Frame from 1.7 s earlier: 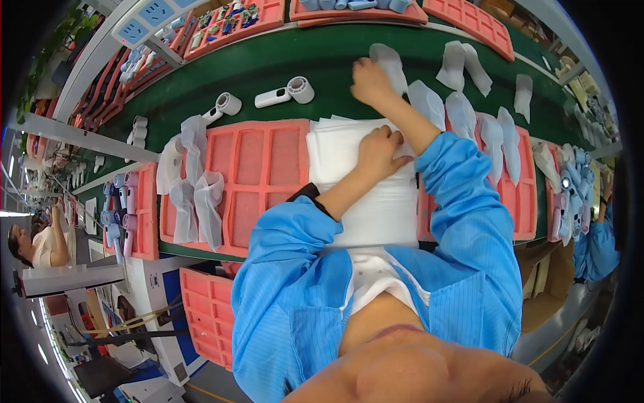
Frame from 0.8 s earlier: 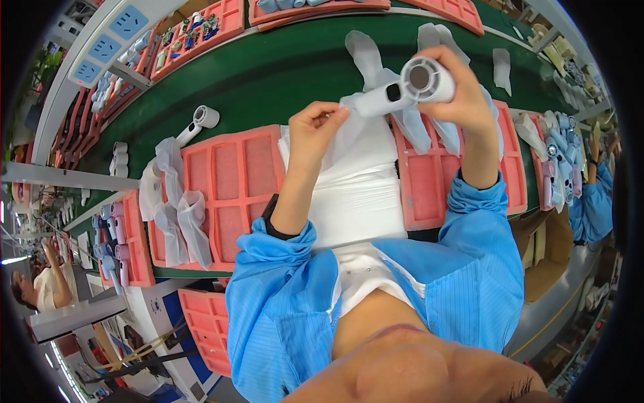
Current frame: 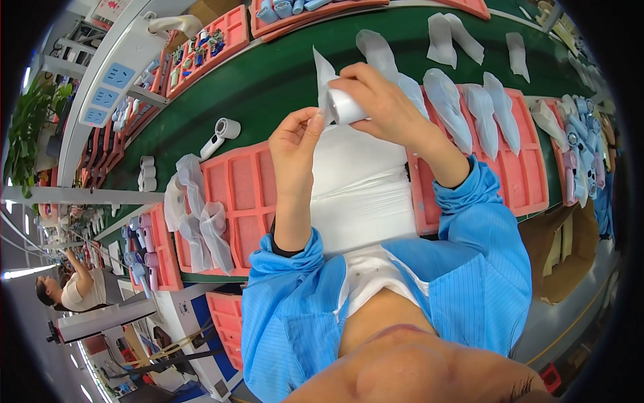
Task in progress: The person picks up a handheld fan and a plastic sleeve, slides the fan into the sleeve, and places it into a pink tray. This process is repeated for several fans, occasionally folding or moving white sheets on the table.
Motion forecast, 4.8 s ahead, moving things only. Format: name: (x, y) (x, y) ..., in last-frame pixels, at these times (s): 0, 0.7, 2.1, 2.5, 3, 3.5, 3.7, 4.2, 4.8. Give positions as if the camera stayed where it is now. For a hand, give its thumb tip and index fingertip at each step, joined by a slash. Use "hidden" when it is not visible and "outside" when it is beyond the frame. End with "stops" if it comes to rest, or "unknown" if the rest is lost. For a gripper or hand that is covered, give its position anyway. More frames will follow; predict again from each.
white handheld fan: (344, 105) (314, 118) (399, 40) stops
white handheld fan: (220, 136) (220, 136) (309, 102) (385, 55) (412, 91) (338, 116) (351, 101) (327, 123) (331, 89)
translucent white sleeve: (326, 89) (308, 113) (399, 40) stops
translucent white sleeve: hidden hidden hidden hidden (362, 137) (323, 104) (343, 94) (322, 119) (327, 91)
left hand: (317, 113)/(318, 109) (339, 127)/(316, 99) (323, 113)/(302, 87) (385, 139)/(377, 126) (355, 125)/(353, 129) (322, 121)/(310, 111) (355, 132)/(351, 111) (326, 139)/(299, 110) (304, 113)/(296, 112)
right hand: (350, 121)/(332, 86) (338, 135)/(330, 90) (333, 117)/(325, 79) (389, 71)/(395, 36) (428, 111)/(413, 68) (347, 134)/(323, 93) (350, 117)/(337, 74) (342, 155)/(325, 116) (351, 131)/(346, 111)

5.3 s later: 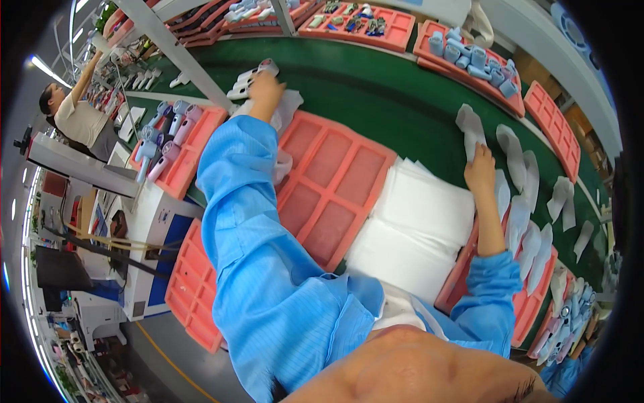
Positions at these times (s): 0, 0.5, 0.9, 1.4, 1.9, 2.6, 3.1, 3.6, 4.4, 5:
white handheld fan: (470, 129) (486, 139) stops
white handheld fan: (261, 74) (287, 78) (491, 172) (550, 207) (515, 199) (475, 190) (476, 174) (470, 164) (431, 155) (503, 145)
white handheld fan: hidden hidden hidden hidden hidden hidden hidden (296, 84) (296, 84) (337, 96)
translucent white sleeve: (470, 129) (486, 139) stops
translucent white sleeve: hidden hidden hidden (445, 211) (461, 181) (452, 163) (437, 154) (438, 154) (426, 156) (503, 145)
left hand: (284, 86)/(266, 76) (299, 83)/(283, 68) (469, 190)/(469, 150) (450, 215)/(448, 208) (459, 178)/(457, 177) (461, 179)/(467, 171) (453, 186)/(462, 156) (459, 180)/(451, 167) (393, 119)/(381, 120) (349, 98)/(333, 85)
right hand: (469, 161)/(476, 143) (461, 175)/(469, 149) (468, 184)/(487, 159) (522, 213)/(537, 186) (486, 213)/(494, 174) (448, 195)/(466, 151) (452, 198)/(474, 156) (451, 187)/(467, 170) (444, 185)/(440, 179) (451, 179)/(466, 154)

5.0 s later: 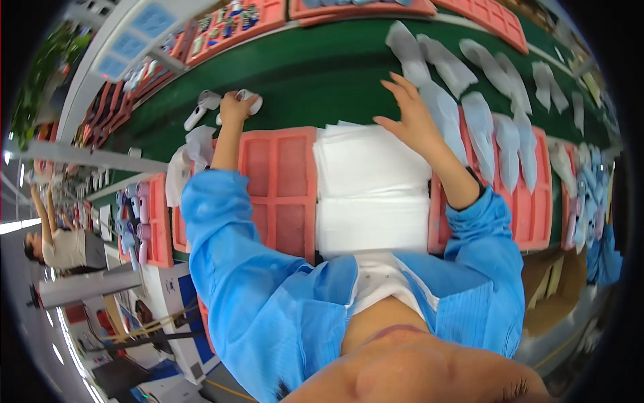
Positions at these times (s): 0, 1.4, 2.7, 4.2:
white handheld fan: (243, 104) (396, 128) (370, 91) (459, 76)
white handheld fan: (202, 108) (202, 108) (202, 108) (423, 84)
translucent white sleeve: hidden (360, 113) (370, 91) (459, 76)
left hand: (259, 96)/(241, 92) (350, 108)/(352, 109) (357, 123)/(343, 117) (411, 154)/(403, 144)
right hand: (385, 118)/(387, 86) (389, 152)/(378, 101) (382, 131)/(385, 111) (436, 105)/(448, 68)

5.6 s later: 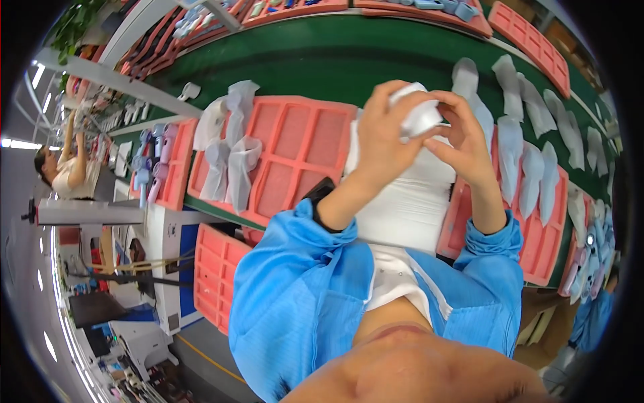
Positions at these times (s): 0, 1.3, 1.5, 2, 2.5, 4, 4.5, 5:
white handheld fan: (418, 112) (462, 74) stops
lilac handheld fan: hidden hidden (576, 279) (580, 257) (590, 230) (383, 128) (392, 139) (335, 181)
translucent white sleeve: (414, 105) (462, 74) stops
translucent white sleeve: hidden hidden hidden hidden (449, 154) (380, 116) (394, 137) (327, 187)
left hand: (426, 130)/(426, 102) (426, 140)/(425, 131) (435, 150)/(431, 141) (431, 152)/(428, 146) (426, 145)/(424, 141) (403, 144)/(404, 123) (427, 152)/(410, 140) (380, 171)/(352, 137)
right hand: (423, 139)/(432, 91) (474, 102)/(473, 83) (577, 174)/(587, 172) (576, 250)/(582, 254) (582, 231)/(589, 229) (407, 158)/(406, 100) (422, 129)/(423, 104) (402, 191)/(390, 168)

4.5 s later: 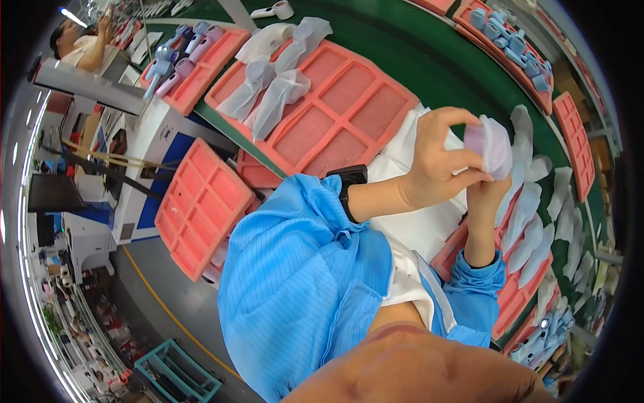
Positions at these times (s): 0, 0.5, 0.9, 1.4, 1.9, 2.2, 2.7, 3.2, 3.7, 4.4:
lilac handheld fan: (486, 148) (429, 151) (201, 156) (180, 185) hidden hidden hidden hidden hidden (180, 201)
light blue handheld fan: hidden hidden hidden hidden (527, 347) (521, 341) (530, 337) (489, 280) (501, 216) (493, 145)
translucent white sleeve: (494, 148) (438, 147) (203, 161) (179, 185) hidden hidden hidden hidden hidden (180, 201)
translucent white sleeve: hidden hidden hidden hidden hidden hidden hidden (461, 178) (481, 195) (491, 136)
left hand: (483, 174)/(480, 157) (439, 167)/(426, 124) (205, 143)/(188, 144) (185, 179)/(171, 179) (244, 93)/(236, 84) (289, 66)/(276, 48) (447, 145)/(460, 142) (462, 180)/(462, 173) (485, 179)/(483, 178) (477, 172)/(498, 150)
right hand: (476, 152)/(488, 133) (437, 195)/(433, 169) (471, 192)/(467, 155) (526, 259)/(540, 237) (527, 342)/(527, 351) (520, 347)/(520, 354) (525, 347)/(526, 348) (494, 294)/(497, 286) (490, 236)/(518, 206) (479, 153)/(511, 132)

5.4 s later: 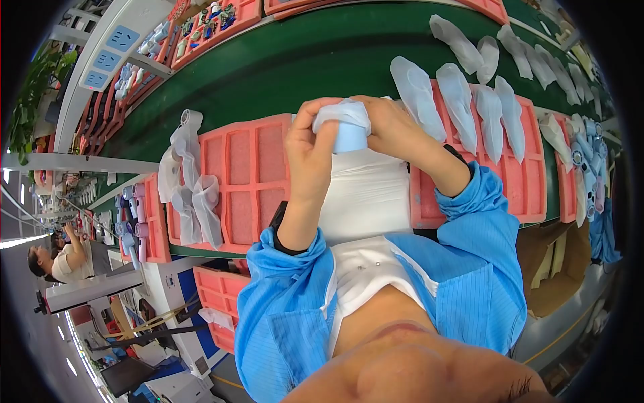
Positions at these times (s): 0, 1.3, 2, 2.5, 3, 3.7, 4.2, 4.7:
light blue handheld fan: (345, 127) (351, 120) (184, 266) (225, 173) (443, 143) (515, 112) stops
light blue handheld fan: hidden hidden hidden hidden hidden (587, 173) (580, 163) (559, 169)
translucent white sleeve: (342, 116) (351, 120) (184, 266) (227, 177) (442, 148) (515, 112) stops
left hand: (330, 119)/(336, 102) (317, 181)/(285, 158) (179, 261)/(170, 262) (235, 176)/(215, 153) (490, 167)/(471, 119) (354, 127)/(347, 116) (363, 134)/(359, 124) (368, 133)/(366, 128)
right hand: (358, 136)/(344, 113) (348, 207)/(321, 178) (435, 115)/(417, 89) (517, 158)/(520, 135) (496, 203)/(516, 168) (565, 131)/(572, 125) (583, 182)/(587, 175) (564, 164)/(570, 166)

